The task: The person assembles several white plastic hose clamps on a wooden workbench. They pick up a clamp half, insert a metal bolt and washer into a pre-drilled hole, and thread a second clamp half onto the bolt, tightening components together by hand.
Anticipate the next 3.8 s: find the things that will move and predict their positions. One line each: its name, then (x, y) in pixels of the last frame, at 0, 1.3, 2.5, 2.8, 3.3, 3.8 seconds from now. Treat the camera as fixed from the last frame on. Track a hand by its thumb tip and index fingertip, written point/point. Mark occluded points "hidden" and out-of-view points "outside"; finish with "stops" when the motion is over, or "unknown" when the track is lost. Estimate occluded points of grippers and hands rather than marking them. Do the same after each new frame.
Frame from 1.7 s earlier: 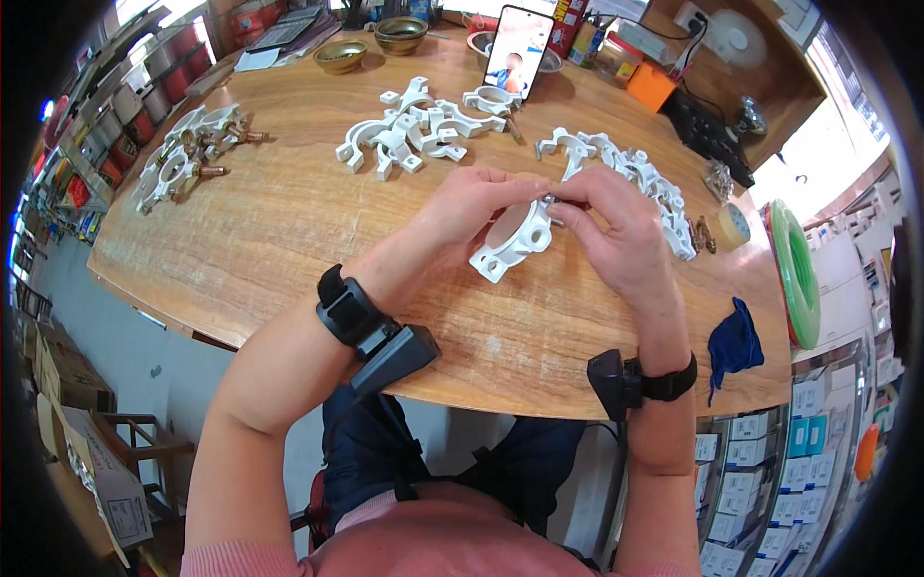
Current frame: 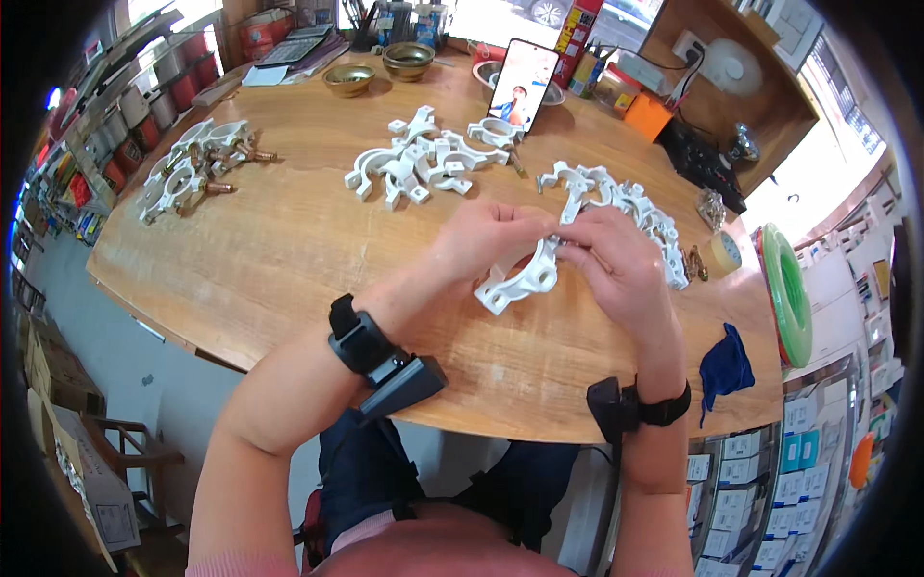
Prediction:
white plastic ring clamp: (520, 274) (520, 254) (519, 245) (519, 244) (519, 239) (519, 222)
left hand: (554, 220)/(554, 236) (542, 202)/(542, 220) (537, 194)/(535, 203) (536, 192)/(531, 200) (533, 189)/(528, 197) (519, 173)/(522, 177)
right hand: (568, 248)/(573, 233) (576, 236)/(574, 214) (574, 237)/(563, 213) (573, 235)/(561, 212) (576, 232)/(562, 215) (523, 259)/(533, 245)

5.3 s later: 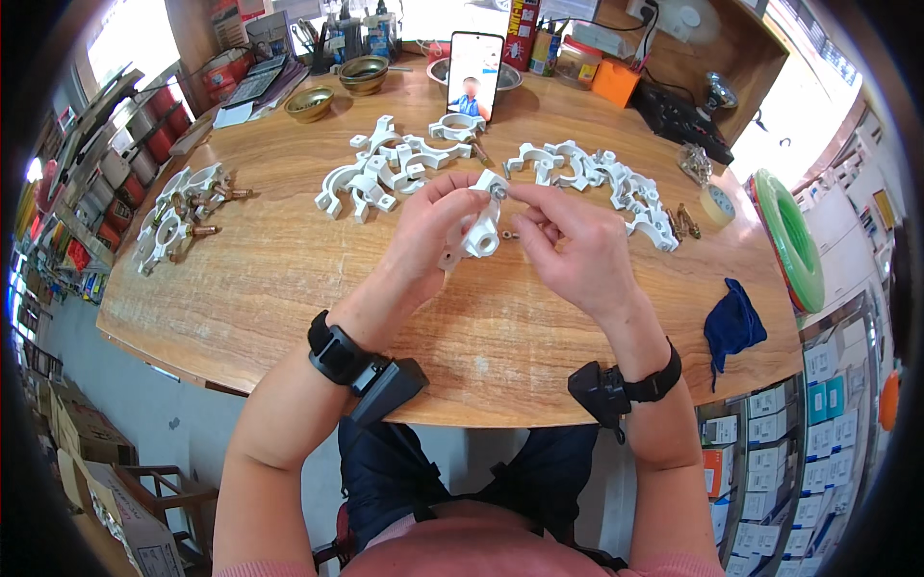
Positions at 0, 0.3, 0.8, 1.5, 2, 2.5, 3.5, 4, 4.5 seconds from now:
white plastic ring clamp: (481, 219) (484, 219) (480, 220) (454, 214) (463, 214) (486, 218) (487, 234) (494, 239) (512, 246)
left hand: (483, 191)/(493, 183) (483, 192)/(491, 184) (486, 192)/(493, 185) (454, 182)/(468, 174) (463, 185)/(475, 175) (484, 194)/(499, 184) (489, 211)/(502, 199) (500, 224)/(509, 210) (522, 246)/(516, 212)
right hand: (527, 221)/(515, 195) (527, 221)/(516, 196) (525, 222)/(521, 207) outside outside outside (539, 244)/(528, 204) (535, 244)/(531, 215) (546, 233)/(550, 216)

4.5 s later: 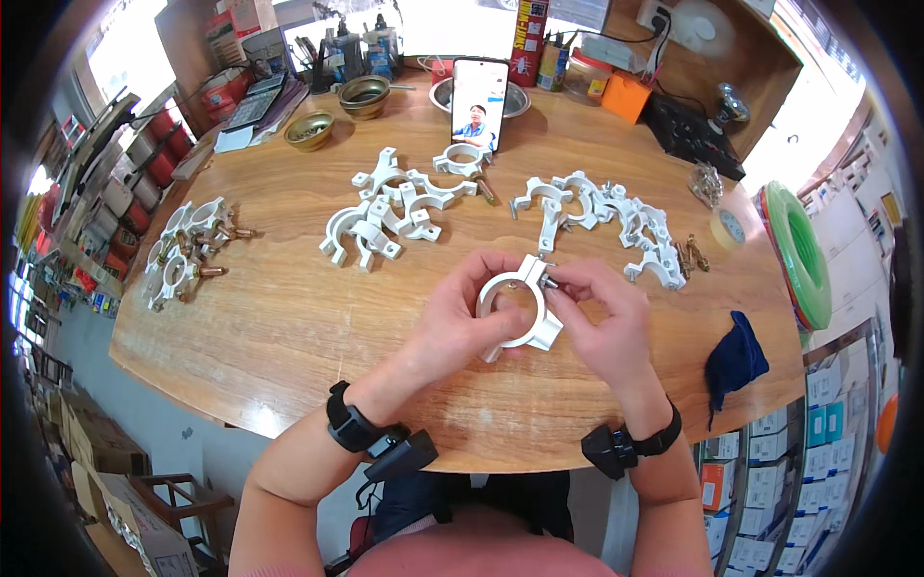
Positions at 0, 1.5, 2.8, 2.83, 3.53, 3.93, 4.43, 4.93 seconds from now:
white plastic ring clamp: (517, 307) (515, 299) (545, 264) (548, 266) (526, 285) (491, 263) (508, 261) (464, 237)
left hand: (527, 309)/(523, 269) (538, 312)/(523, 265) (515, 312)/(534, 243) (512, 314)/(536, 243) (513, 278)/(518, 245) (460, 231)/(478, 237) (462, 232)/(497, 214) (414, 200)/(451, 193)
right hand: (552, 294)/(557, 278) (560, 270)/(546, 280) (581, 260)/(575, 238) (585, 260)/(578, 237) (563, 277)/(551, 270) (527, 308)/(546, 294) (548, 307)/(529, 325) (584, 253)/(569, 259)

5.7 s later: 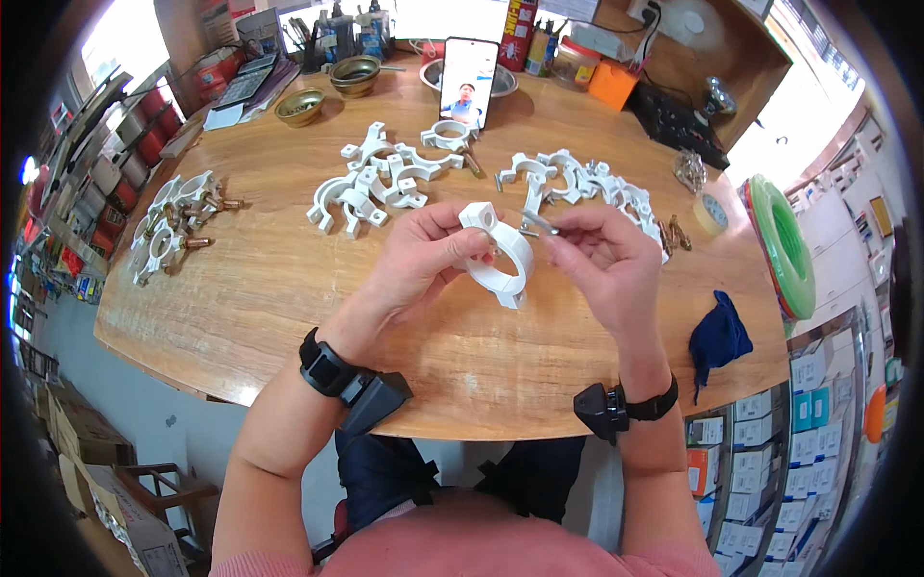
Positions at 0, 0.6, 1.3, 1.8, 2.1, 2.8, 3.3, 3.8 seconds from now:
white plastic ring clamp: (497, 255) (513, 266) (503, 247) (528, 271) (463, 243) (474, 283) (471, 287) (472, 290)
silver metal bolt: (539, 222) (533, 243) (488, 243) (491, 242) (493, 241) (497, 240) (496, 249) (497, 251)
left hand: (481, 232)/(498, 219) (512, 269)/(523, 233) (511, 260)/(508, 215) (506, 238)/(520, 220) (449, 185)/(467, 196) (483, 230)/(491, 244) (487, 230)/(490, 249) (484, 238)/(494, 252)
right hand: (554, 240)/(558, 223) (547, 259)/(551, 239) (524, 258)/(517, 227) (536, 241)/(524, 214) (531, 232)/(524, 221) (517, 274)/(516, 266) (510, 259)/(511, 244) (513, 259)/(508, 244)

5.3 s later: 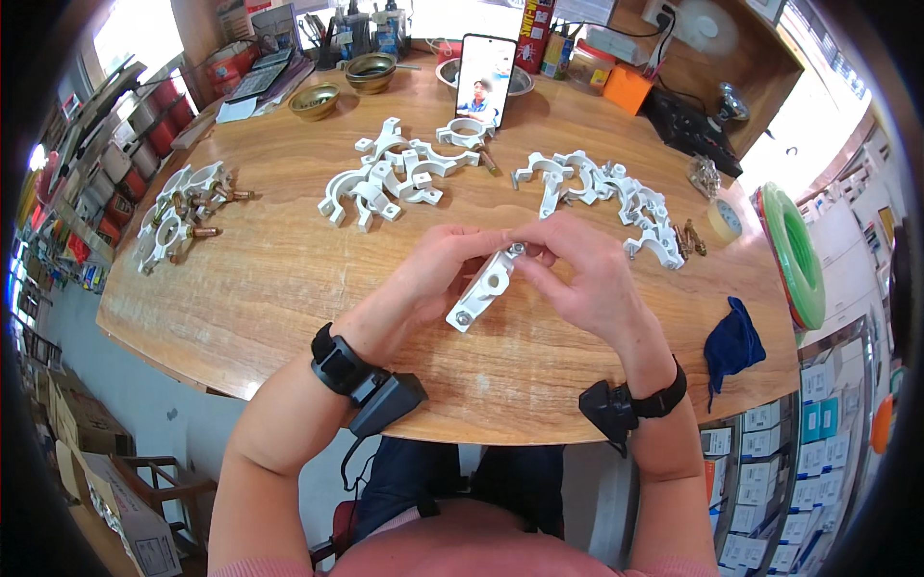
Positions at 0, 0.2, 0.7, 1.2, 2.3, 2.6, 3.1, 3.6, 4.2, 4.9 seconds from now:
white plastic ring clamp: (485, 287) (482, 288) (471, 281) (469, 280) (466, 275) (458, 271) (461, 262) (472, 267) (476, 272) (477, 278)
silver metal bolt: (514, 250) (514, 249) (498, 244) (495, 245) (490, 241) (481, 236) (486, 226) (499, 226) (501, 236) (503, 238)
small metal nut: (517, 250) (517, 248) (495, 245) (491, 246) (485, 242) (475, 237) (484, 226) (502, 226) (502, 236) (504, 238)
left hand: (504, 234)/(512, 250) (504, 231)/(510, 248) (491, 230)/(493, 246) (484, 227)/(488, 242) (483, 224)/(483, 241) (475, 221)/(481, 235) (492, 215)/(498, 229) (486, 214)/(496, 232) (495, 216)/(500, 234) (496, 227)/(499, 246)

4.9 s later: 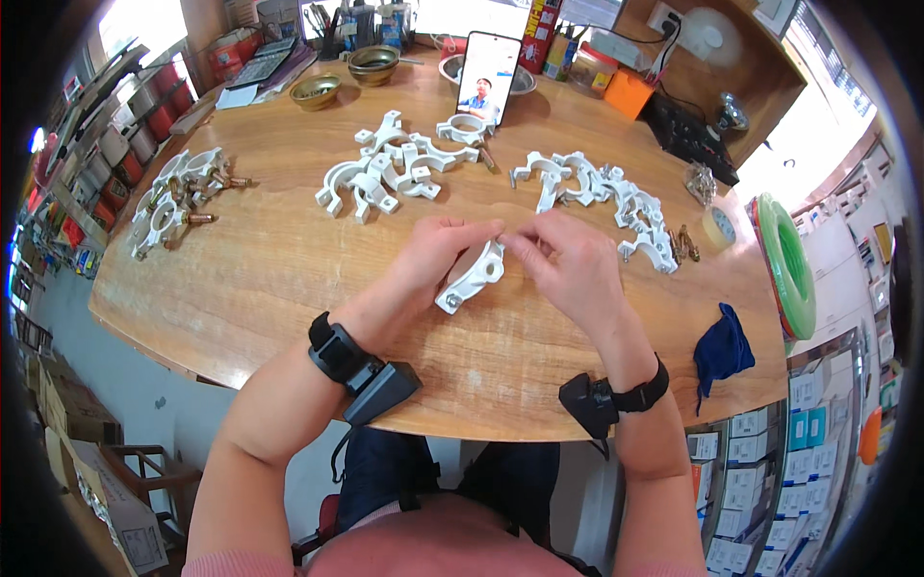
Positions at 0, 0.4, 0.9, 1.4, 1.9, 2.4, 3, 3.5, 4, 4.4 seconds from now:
white plastic ring clamp: (474, 274) (474, 270) (473, 271) (472, 270) (494, 257) (490, 253) (487, 244) stops
silver metal bolt: (501, 235) (502, 236) (504, 235) (500, 235) (513, 217) (512, 217) (507, 221) (507, 223) (517, 217) (515, 220)
small metal nut: (503, 235) (504, 236) (505, 236) (501, 235) (515, 218) (514, 218) (510, 222) (510, 223) (520, 218) (520, 222)
left hand: (495, 224)/(497, 243) (495, 219)/(500, 236) (494, 217)/(498, 237) (491, 216)/(498, 234) (504, 220)/(518, 221) (508, 229)/(511, 226) (500, 230)/(501, 223) (498, 228)/(497, 221) (509, 231)/(497, 213) (509, 236)/(495, 214)
right hand: (515, 245)/(519, 238) (533, 241)/(517, 230) (543, 245)/(522, 232) (518, 242)/(510, 227) (523, 231)/(525, 215) (520, 231)/(526, 218) (519, 234)/(520, 217) (518, 238)/(520, 218) (523, 227)/(531, 216) (522, 226)/(529, 221)

